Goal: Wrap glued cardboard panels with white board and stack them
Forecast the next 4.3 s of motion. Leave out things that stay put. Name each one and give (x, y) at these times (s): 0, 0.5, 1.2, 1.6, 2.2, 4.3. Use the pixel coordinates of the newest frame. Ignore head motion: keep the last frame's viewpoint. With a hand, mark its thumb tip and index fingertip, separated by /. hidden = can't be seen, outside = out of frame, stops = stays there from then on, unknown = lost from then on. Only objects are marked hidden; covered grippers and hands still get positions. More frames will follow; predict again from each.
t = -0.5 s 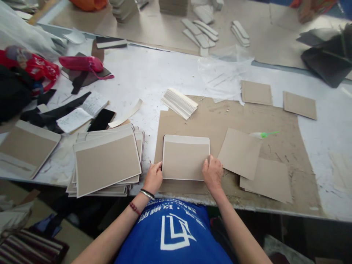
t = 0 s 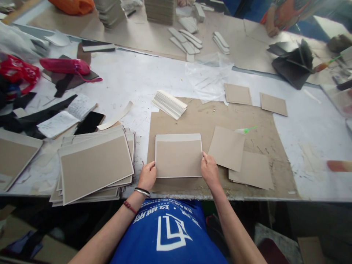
cardboard panel with white board backing: (179, 155) (177, 157) (181, 158) (183, 158) (182, 141) (190, 106)
left hand: (156, 169)/(160, 165) (153, 164)/(152, 161) (159, 163)/(159, 160) (163, 164)/(161, 161) (163, 140)/(165, 137) (213, 131)/(207, 123)
right hand: (204, 159)/(201, 153) (202, 161)/(201, 153) (204, 163)/(201, 160) (207, 162)/(204, 159) (211, 140)/(205, 139) (268, 111)/(268, 112)

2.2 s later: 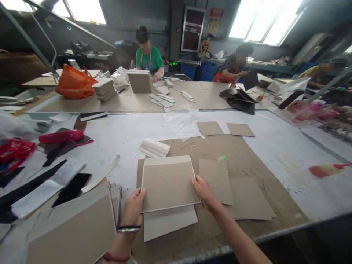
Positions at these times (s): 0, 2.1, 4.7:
cardboard panel with white board backing: (169, 183) (160, 157) (160, 157)
left hand: (147, 189)/(149, 185) (198, 165)/(190, 158) unknown
right hand: (192, 177)/(188, 177) (236, 137)/(237, 137) (244, 131)/(257, 130)

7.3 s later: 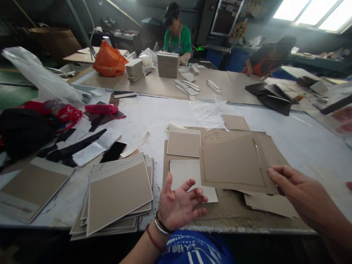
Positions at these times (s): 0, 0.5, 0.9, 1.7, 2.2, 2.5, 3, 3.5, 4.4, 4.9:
brown cardboard sheet with glue lines: (234, 163) (230, 169) (225, 167) (220, 161) (219, 161) (225, 147) (202, 162) (205, 177) (194, 181) (193, 182)
left hand: (173, 174)/(194, 183) (187, 179)/(175, 194) (186, 177)/(178, 193) (202, 185)/(198, 187) (210, 187)/(216, 184) (205, 168)/(208, 166) (191, 172)/(189, 173) (170, 180)/(166, 181) (176, 193)/(173, 197) (176, 195)/(174, 198)
right hand: (270, 172)/(267, 174) (261, 177)/(259, 180) (255, 171)/(250, 172) (246, 163)/(242, 167) (249, 162)/(246, 168) (253, 164)/(241, 170) (222, 179)/(220, 189) (228, 179)/(231, 188) (213, 178)/(216, 181) (211, 181)/(214, 182)

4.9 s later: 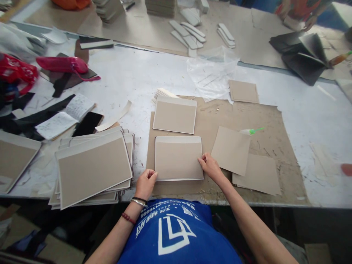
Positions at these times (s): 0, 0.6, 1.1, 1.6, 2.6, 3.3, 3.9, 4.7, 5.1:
left hand: (157, 173)/(156, 176) (157, 173)/(156, 176) (157, 174)/(156, 177) (157, 174)/(156, 178) (157, 174)/(156, 177) (158, 175)/(156, 177) (160, 181)/(157, 174) stops

